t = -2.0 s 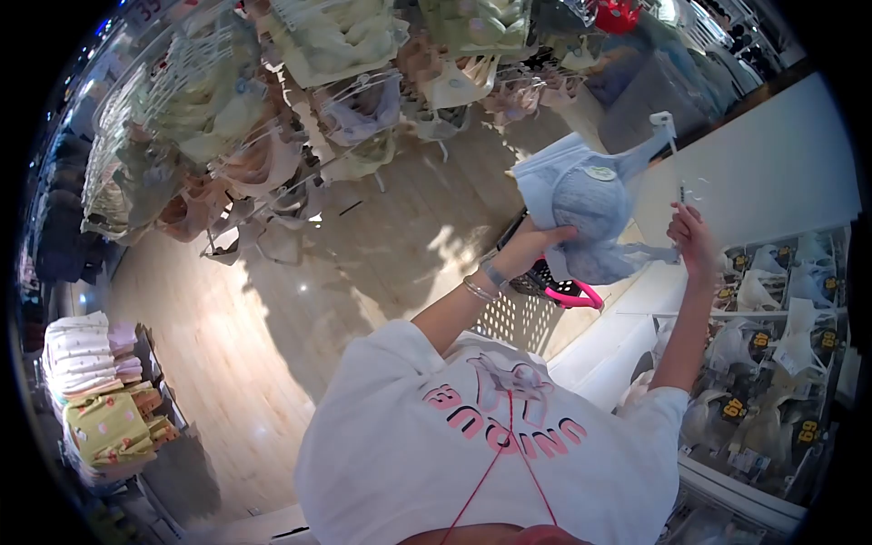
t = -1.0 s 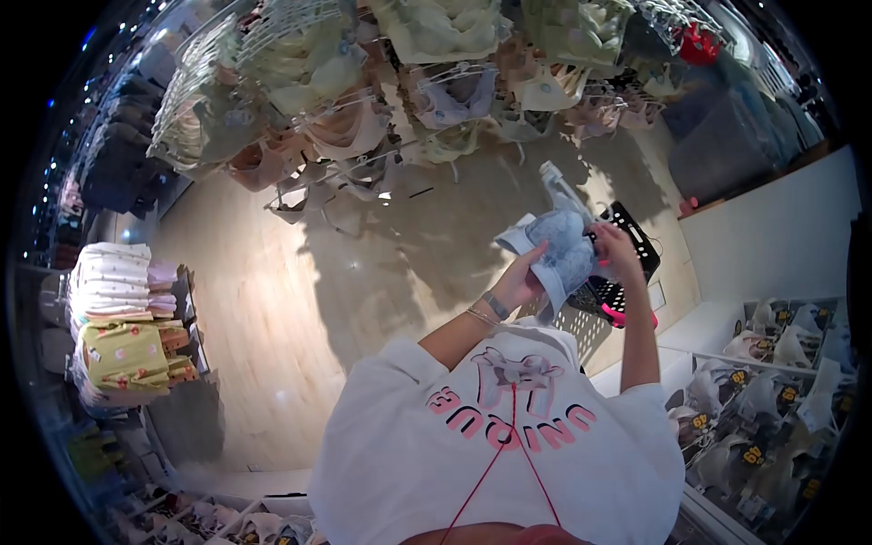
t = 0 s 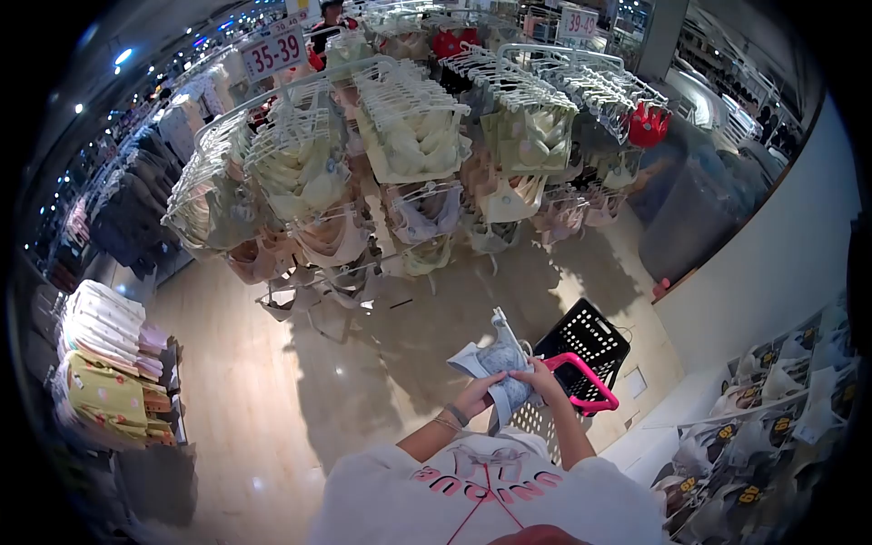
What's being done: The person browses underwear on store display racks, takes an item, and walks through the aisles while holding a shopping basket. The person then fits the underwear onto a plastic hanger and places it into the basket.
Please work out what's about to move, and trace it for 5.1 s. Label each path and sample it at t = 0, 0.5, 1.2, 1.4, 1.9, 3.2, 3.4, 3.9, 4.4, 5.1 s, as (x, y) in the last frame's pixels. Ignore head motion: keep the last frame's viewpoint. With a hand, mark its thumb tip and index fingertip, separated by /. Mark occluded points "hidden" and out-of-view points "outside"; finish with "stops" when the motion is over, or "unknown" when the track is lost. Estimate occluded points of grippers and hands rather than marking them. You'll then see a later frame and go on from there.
light blue bra on white hanger: (499, 365) (530, 385) (533, 342) (511, 327) (506, 342) (491, 383) (476, 380) (448, 395) (456, 350) (490, 307)
left hand: (503, 373)/(508, 368) (536, 398)/(539, 392) (522, 361)/(517, 359) (537, 346)/(536, 347) (535, 352)/(531, 354) (424, 407)/(423, 411) (414, 418)/(415, 423) (403, 394)/(402, 388) (429, 345)/(429, 337) (460, 291)/(464, 293)
right hand: (512, 373)/(515, 363) (543, 391)/(543, 382) (540, 356)/(543, 333) (519, 361)/(526, 326) (533, 346)/(534, 325) (504, 386)/(508, 380) (494, 382)/(498, 380) (462, 380)/(472, 382) (473, 339)/(479, 342) (503, 295)/(502, 298)

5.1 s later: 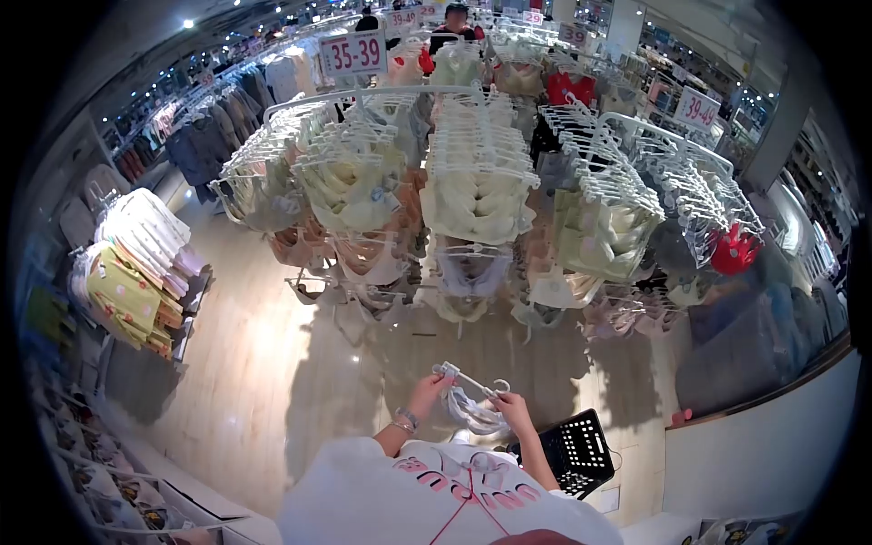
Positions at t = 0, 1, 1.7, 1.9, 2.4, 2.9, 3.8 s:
light blue bra on white hanger: (471, 405) (434, 399) (425, 408) (425, 417) (433, 443) (446, 435) (546, 396)
left hand: (448, 379)/(454, 380) (420, 376)/(426, 382) (384, 382)/(390, 385) (382, 387)/(387, 390) (392, 409)/(398, 411) (405, 409)/(412, 411) (516, 368)/(516, 379)
right hand: (491, 399)/(490, 400) (465, 404)/(466, 397) (469, 410)/(474, 403) (469, 423)/(473, 414) (482, 449)/(484, 448) (494, 438)/(497, 438) (585, 403)/(586, 401)

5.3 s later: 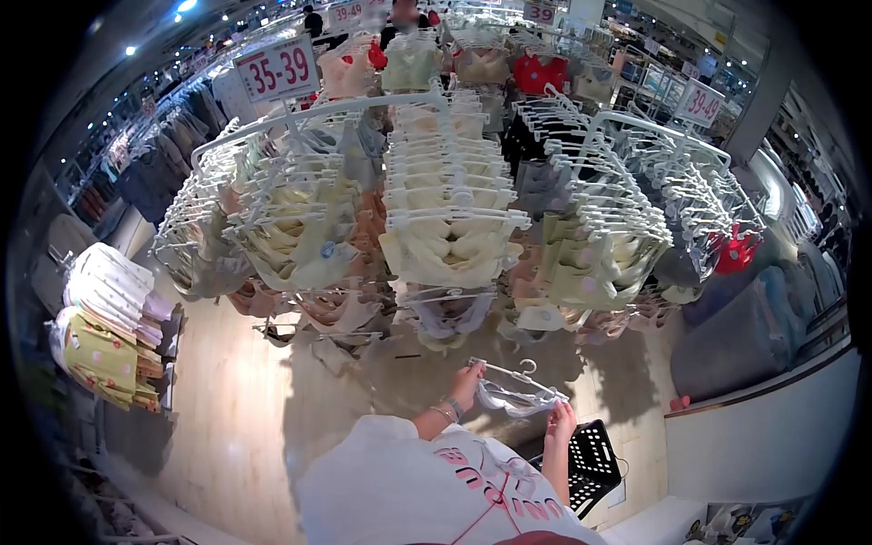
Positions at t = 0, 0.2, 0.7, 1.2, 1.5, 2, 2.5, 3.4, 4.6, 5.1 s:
light blue bra on white hanger: (518, 395) (515, 396) (512, 392) (500, 387) (492, 378) (477, 389) (492, 404) (505, 398) (530, 384) (547, 429)
left hand: (479, 362)/(485, 371) (479, 363)/(484, 369) (473, 363)/(479, 371) (458, 358)/(464, 366) (446, 361)/(454, 366) (429, 374)/(436, 374) (448, 384)/(455, 386) (467, 376)/(473, 379) (496, 358)/(497, 359) (539, 380)/(538, 387)
right hand: (559, 400)/(562, 400) (558, 399)/(561, 397) (556, 393)/(559, 392) (545, 380)/(547, 378) (537, 371)/(541, 370) (519, 373)/(523, 371) (537, 392)/(541, 389) (546, 393)/(554, 386) (566, 392)/(576, 390) (564, 450)/(571, 455)

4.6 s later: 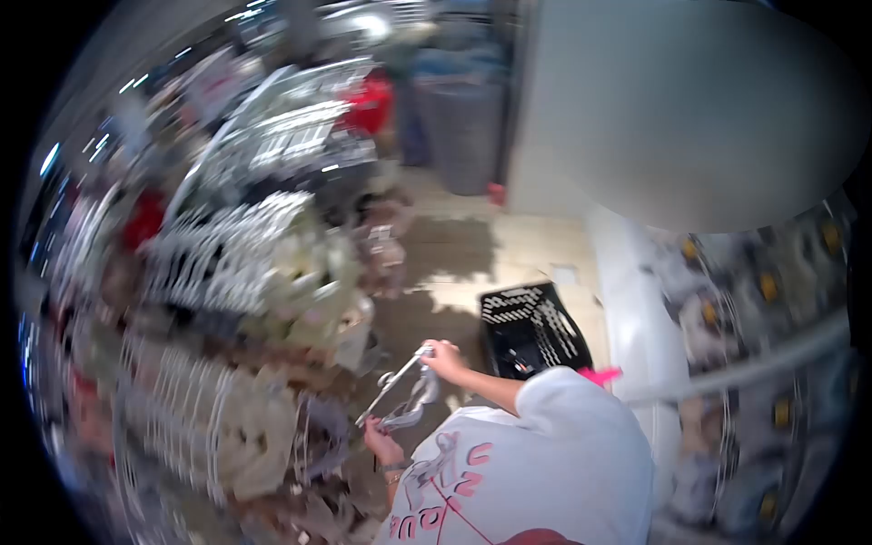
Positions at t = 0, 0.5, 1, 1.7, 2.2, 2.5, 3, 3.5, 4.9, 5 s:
light blue bra on white hanger: (405, 392) (457, 386) (477, 383) (486, 365) (587, 322) (580, 331) (541, 316) (567, 391) (581, 504) (580, 505)
left hand: (370, 419)/(372, 417) (402, 386)/(409, 388) (427, 371)/(436, 374) (432, 340)/(441, 338) (547, 290)/(550, 292) (559, 284)/(561, 286) (540, 264)/(545, 269) (581, 340)/(582, 350) (587, 393)/(608, 380) (587, 395)/(609, 383)
right hand: (423, 358)/(426, 345) (487, 370)/(495, 362) (516, 383)/(523, 379) (524, 350)/(522, 350) (608, 342)/(606, 341) (604, 357)/(605, 355) (558, 361)/(556, 360) (580, 440)/(578, 438) (567, 541)/(564, 539) (562, 543)/(559, 541)

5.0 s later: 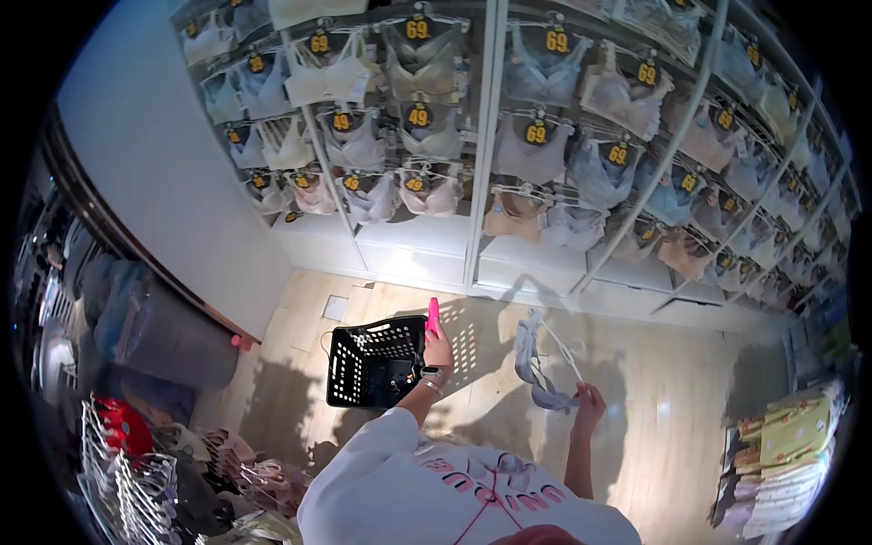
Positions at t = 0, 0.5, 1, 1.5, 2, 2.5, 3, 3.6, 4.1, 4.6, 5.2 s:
light blue bra on white hanger: (544, 365) (530, 362) (525, 358) (522, 358) (515, 360) (494, 367) (508, 358) (480, 346) (502, 333) (546, 317) (610, 299)
black shopping basket with pink handle: (380, 360) (406, 356) (436, 366) (445, 373) (451, 375) (465, 372) (480, 364) (511, 353) (530, 346) (560, 341) (608, 334)
left hand: (438, 339)/(433, 316) (458, 378)/(462, 357) (455, 424)/(457, 407) (429, 427)/(422, 420) (409, 406)/(402, 398) (415, 386)/(410, 377) (431, 359)/(432, 353) (465, 338)/(468, 334) (490, 325)/(492, 324) (531, 309)/(534, 307) (600, 292)/(600, 291)
right hand: (580, 384)/(579, 385) (570, 369)/(569, 371) (564, 359)/(563, 361) (561, 362)/(560, 365) (546, 370)/(546, 372) (529, 373)/(528, 376) (529, 376)/(527, 379) (487, 353)/(488, 356) (509, 343)/(510, 346) (551, 326)/(551, 329) (615, 309)/(613, 313)

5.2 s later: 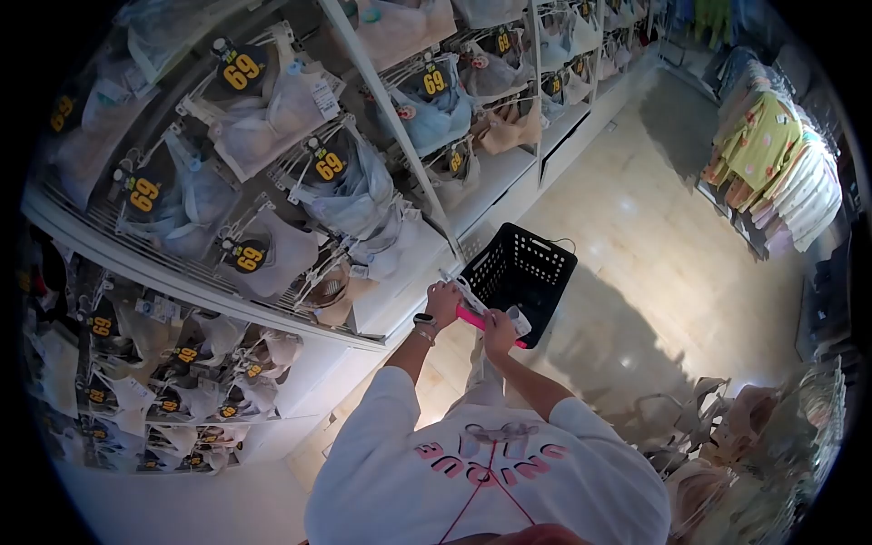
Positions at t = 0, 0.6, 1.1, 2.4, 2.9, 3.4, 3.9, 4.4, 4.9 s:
light blue bra on white hanger: (476, 302) (527, 217) (573, 180) (634, 114) (650, 93) (665, 84) (667, 75) (670, 64) (679, 58)
black shopping basket with pink handle: (518, 285) (553, 204) (599, 168) (645, 107) (659, 90) (675, 82) (677, 74) (678, 63) (685, 58)
left hand: (459, 305)/(459, 302) (516, 224)/(515, 221) (560, 181)/(560, 180) (621, 116)/(621, 118) (642, 96)/(642, 97) (657, 85)/(656, 86) (659, 76)/(659, 77) (665, 65)/(666, 66) (674, 59)/(674, 59)
right hand: (488, 312)/(492, 312) (542, 230)/(544, 233) (584, 186)/(585, 191) (646, 116)/(645, 120) (661, 97)/(661, 101) (674, 86)/(673, 89) (676, 76)/(675, 79) (679, 67)/(679, 70) (686, 61)/(687, 64)

